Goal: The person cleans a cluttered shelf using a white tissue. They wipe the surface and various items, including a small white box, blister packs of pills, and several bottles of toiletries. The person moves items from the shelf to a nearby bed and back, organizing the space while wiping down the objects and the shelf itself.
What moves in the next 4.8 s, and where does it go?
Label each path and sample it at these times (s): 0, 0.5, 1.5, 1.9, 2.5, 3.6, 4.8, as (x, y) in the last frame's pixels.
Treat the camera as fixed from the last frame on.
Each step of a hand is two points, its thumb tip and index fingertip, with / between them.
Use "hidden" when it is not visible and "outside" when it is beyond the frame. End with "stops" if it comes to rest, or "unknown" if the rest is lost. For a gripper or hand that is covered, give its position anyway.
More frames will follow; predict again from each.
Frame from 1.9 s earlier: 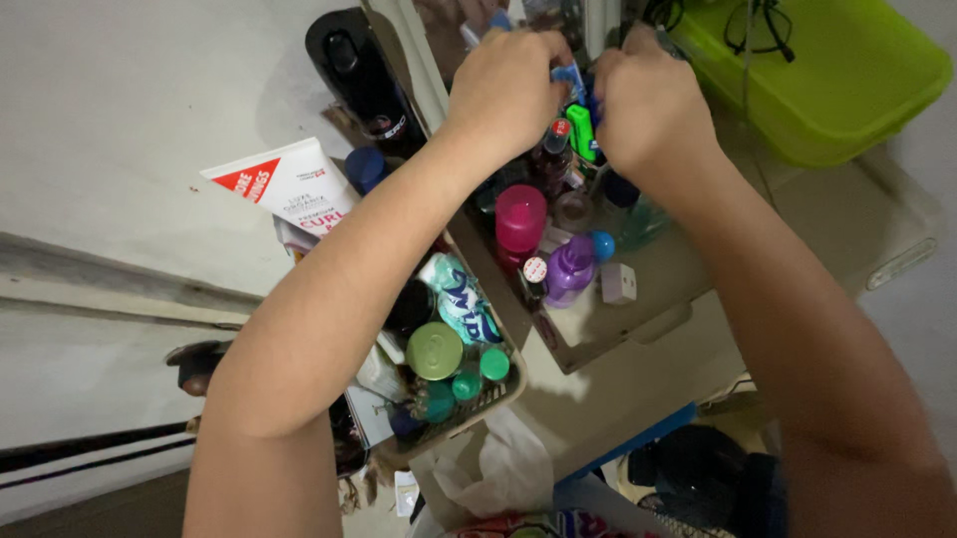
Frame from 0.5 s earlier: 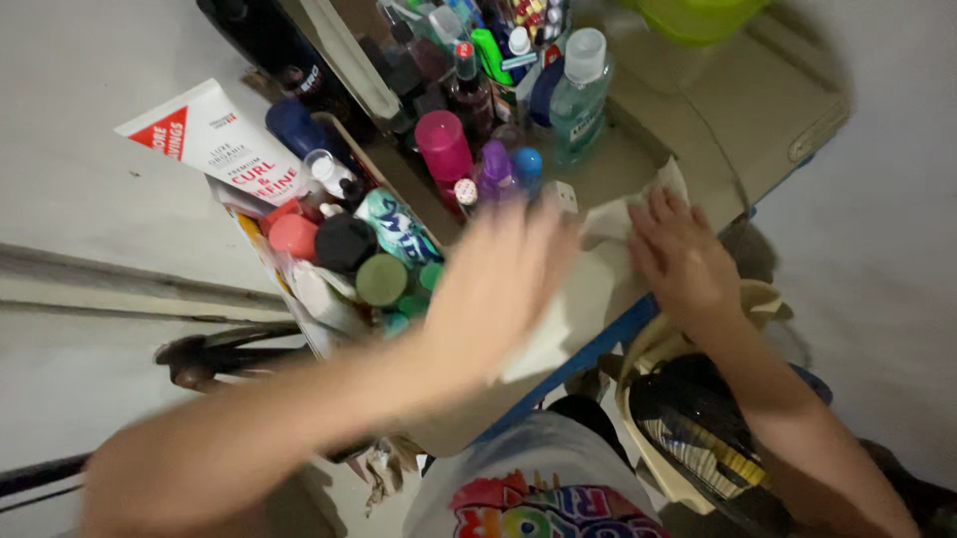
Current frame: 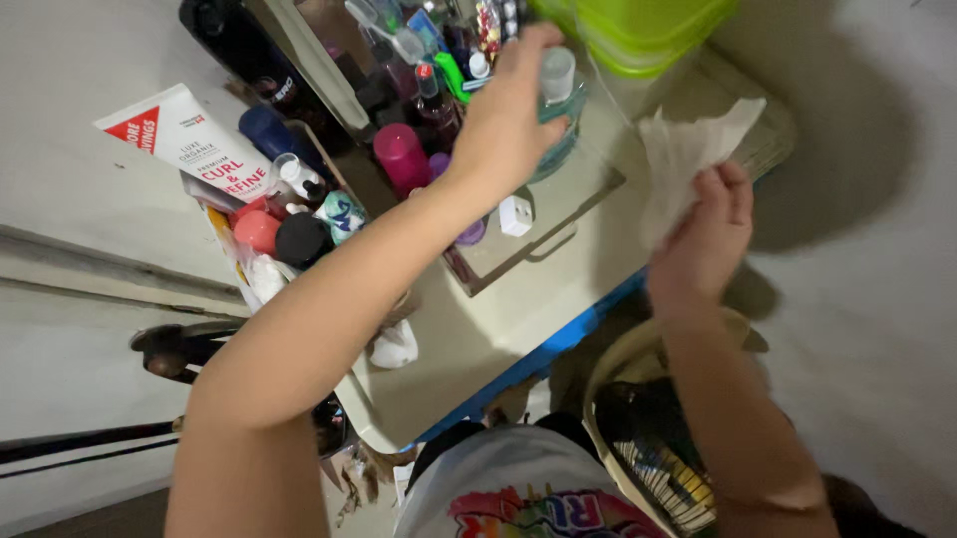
white tissue: (688, 157) (619, 175) (465, 337) (487, 382) (548, 373) (542, 173) (567, 269)
Listerine mouthwash bottle: (556, 117) (499, 186) (364, 366) (478, 446) (480, 407) (441, 348) (435, 407)
small white box: (516, 215) (516, 215) (516, 215) (516, 215) (516, 215) (525, 221) (381, 411)
left hand: (566, 120)/(554, 36) (512, 232)/(465, 170) (349, 457)/(330, 335) (516, 494)/(479, 385) (512, 477)/(446, 411) (477, 333)/(399, 312) (407, 392)/(367, 386)
right hand: (709, 177)/(706, 164) (513, 258)/(528, 185) (433, 393)/(444, 368) (474, 450)/(466, 410) (543, 349)/(518, 350) (520, 227)/(535, 199) (571, 284)/(565, 269)

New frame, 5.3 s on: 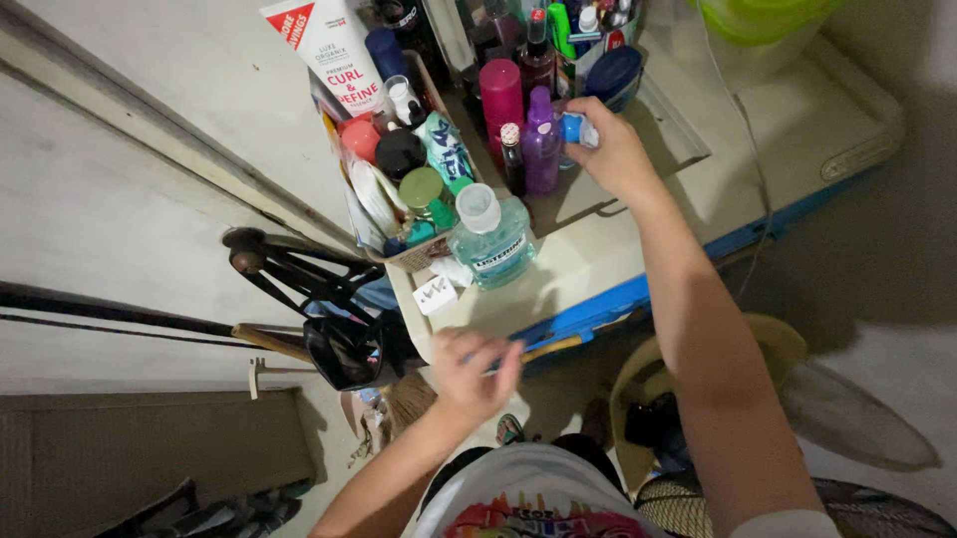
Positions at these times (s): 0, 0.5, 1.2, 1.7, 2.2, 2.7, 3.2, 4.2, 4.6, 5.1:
white tissue: (589, 134) (686, 142) (654, 219) (576, 380) (589, 268) (589, 281) (653, 291) (608, 328) (615, 325) (755, 285)
small clear bottle with blue cap: (570, 140) (675, 190) (643, 296) (579, 326) (568, 325) (560, 321) (578, 281) (765, 151) (800, 121) (840, 88)
left hand: (517, 346)/(502, 345) (626, 269)/(621, 224) (635, 328)/(627, 276) (597, 366)/(558, 278) (580, 349)/(565, 313) (568, 336)/(563, 304) (592, 297)/(593, 252) (765, 179)/(783, 111) (865, 87)/(902, 16) (871, 86)/(918, 30)
right hand: (568, 150)/(573, 109) (696, 186)/(706, 133) (702, 271)/(697, 213) (637, 304)/(581, 307) (613, 295)/(578, 284) (599, 290)/(576, 284) (685, 281)/(670, 269) (659, 310)/(623, 299) (650, 306)/(657, 300) (816, 289)/(805, 283)

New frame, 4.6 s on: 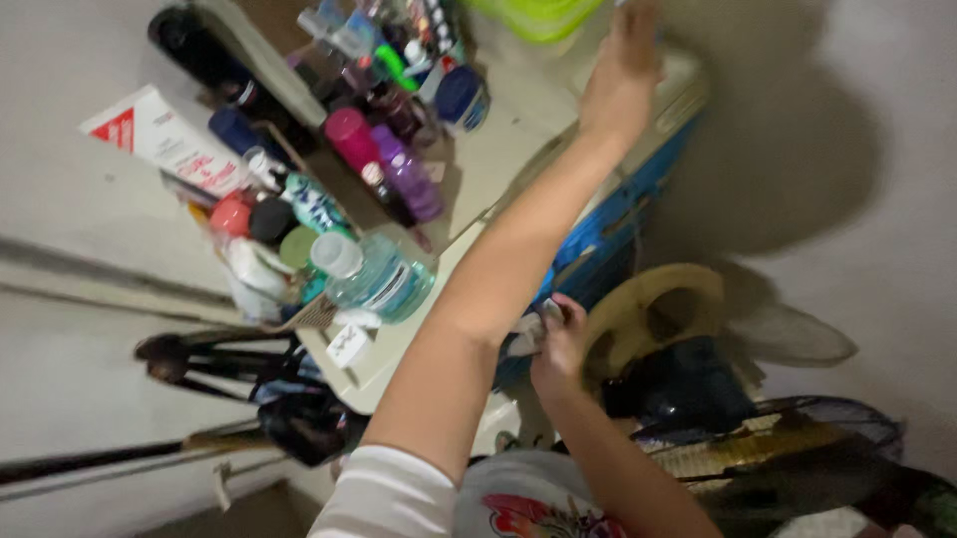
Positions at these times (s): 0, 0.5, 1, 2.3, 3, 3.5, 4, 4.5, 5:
white tissue: (526, 332) (628, 261) (559, 189) (444, 207) (776, 257) (852, 190) (726, 156) (751, 60) (750, 52)
Listerine mouthwash bottle: (377, 275) (377, 275) (377, 275) (377, 275) (377, 275) (377, 275) (377, 275) (377, 275) (582, 69)
small clear bottle with blue cap: (590, 121) (619, 79) (645, 40) stops
purple spray bottle: (407, 176) (407, 176) (423, 188) (381, 328) (660, 272) (767, 232) (708, 91) (723, 3) outside
left hand: (651, 66)/(652, 3) (663, 60)/(679, 5) (411, 104)/(407, 95) (522, 305)/(490, 259) (635, 285)/(622, 225) (717, 266)/(712, 220) (686, 177)/(632, 144) (412, 290)/(325, 212) (583, 112)/(540, 21)
right hand: (550, 305)/(558, 296) (675, 252)/(667, 248) (590, 189)/(628, 157) (487, 212)/(525, 182) (727, 254)/(694, 231) (943, 104)/(863, 162) (686, 177)/(680, 162) (677, 75)/(702, 53) (678, 73)/(709, 48)

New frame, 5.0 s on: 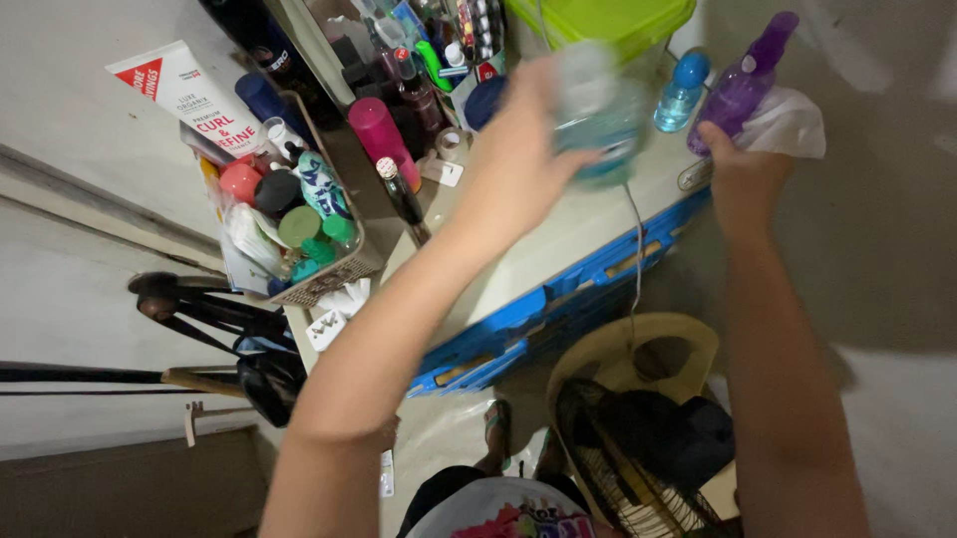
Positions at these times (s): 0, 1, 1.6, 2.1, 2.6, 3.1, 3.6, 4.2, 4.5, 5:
white tissue: (785, 126) (862, 172) (785, 239) (666, 191) (603, 304) (617, 264) (627, 334) (540, 324) (560, 308) (539, 262)
Listerine mouthwash bottle: (598, 120) (667, 101) stops
Vaseline jar with dark blue lid: (483, 105) (483, 105) (497, 92) (566, 247) (559, 355) (550, 300) (556, 350) (503, 369) (498, 350) (478, 312)
left hand: (589, 164)/(561, 68) (382, 56)/(380, 26) (505, 115)/(507, 95) (581, 265)/(550, 199) (554, 295)/(573, 276) (555, 317)/(521, 260) (562, 352)/(562, 298) (531, 370)/(485, 315) (509, 378)/(433, 331) (470, 353)/(450, 299)
right hand: (707, 130)/(745, 111) (837, 164)/(834, 150) (787, 248)/(813, 212) (641, 217)/(645, 166) (584, 316)/(582, 305) (616, 313)/(613, 259) (616, 345)/(628, 305) (542, 339)/(524, 302) (588, 357)/(567, 301) (546, 273)/(531, 260)

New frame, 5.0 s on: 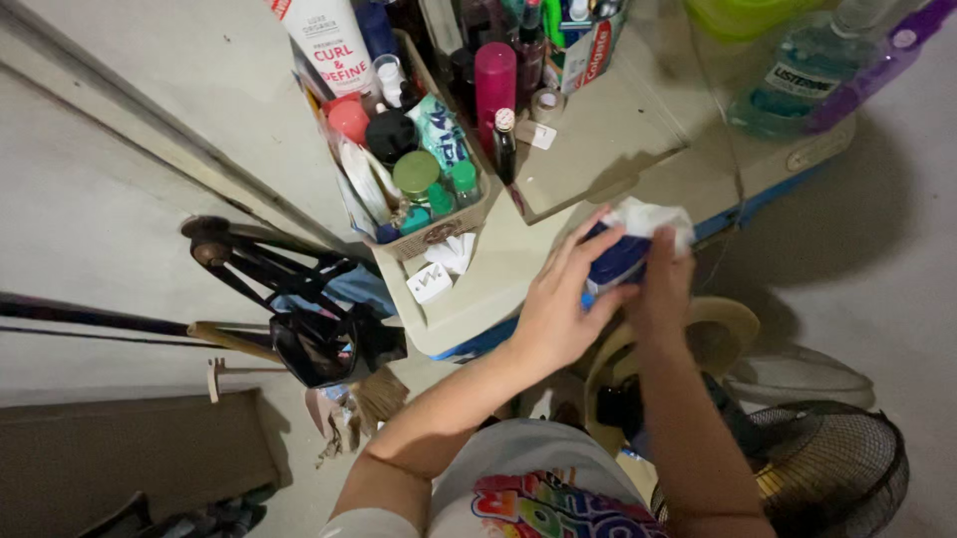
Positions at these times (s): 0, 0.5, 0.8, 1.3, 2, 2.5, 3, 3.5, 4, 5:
white tissue: (655, 224) (712, 239) (716, 282) (765, 264) hidden hidden hidden hidden hidden (833, 449)
Listerine mouthwash bottle: (803, 75) (803, 75) (803, 75) (803, 75) (880, 47) outside outside outside outside outside
small clear bottle with blue cap: hidden hidden hidden hidden hidden (873, 1) hidden hidden hidden (824, 15)
purple spray bottle: (879, 63) (879, 63) (879, 63) (879, 63) (931, 89) outside outside outside outside outside
Vaseline jar with dark blue lid: (616, 260) (693, 169) (748, 95) (737, 142) (882, 110) outside outside outside outside outside
left hand: (621, 295)/(618, 235) (690, 211)/(695, 156) (760, 125)/(747, 66) (736, 165)/(726, 108) (842, 154)/(896, 75) (931, 313)/outside outside outside outside (807, 69)/outside
right hand: (666, 234)/(642, 224) (692, 225)/(676, 222) (763, 272)/(746, 274) (773, 276)/(779, 253) (860, 139)/(865, 125) (938, 280)/outside outside outside outside (867, 480)/(889, 450)

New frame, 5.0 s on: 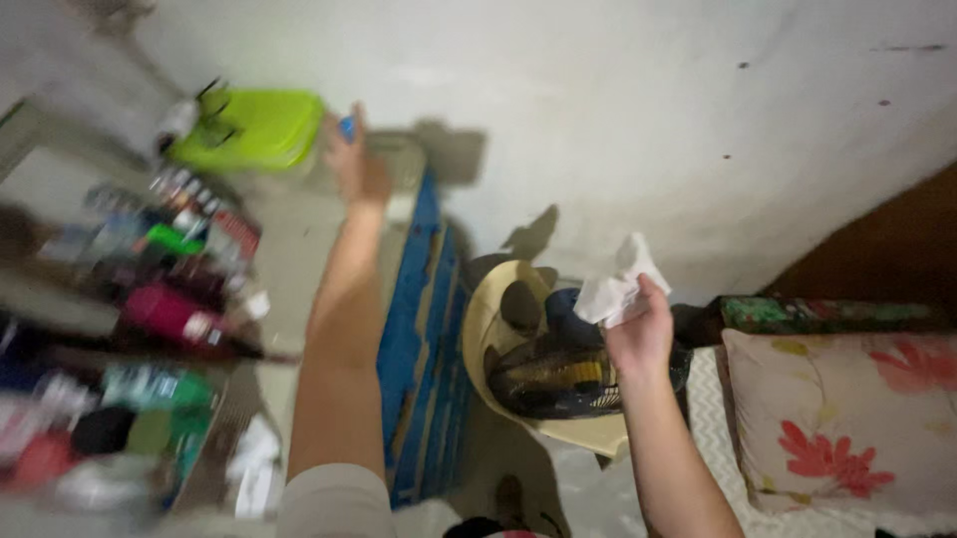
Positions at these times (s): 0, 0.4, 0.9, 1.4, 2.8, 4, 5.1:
white tissue: (621, 287) (664, 286) outside outside (204, 326) (155, 398) (194, 358)
small clear bottle with blue cap: (348, 138) (415, 142) (816, 524) outside hidden hidden hidden
tall pink bottle: (167, 315) (167, 315) (167, 315) (167, 315) (167, 315) outside (78, 274)
small dark bottle with white cap: (221, 339) (221, 339) (221, 339) (221, 339) (221, 339) (217, 380) (253, 338)
left hand: (370, 163)/(355, 109) (440, 145)/(416, 107) outside/(798, 489) outside (54, 472)/outside (27, 371)/outside (64, 417)/(32, 411)
right hand: (645, 279)/(632, 256) (689, 287)/(677, 274) outside outside (177, 306)/(198, 293) (120, 394)/(98, 369) (166, 347)/(157, 324)

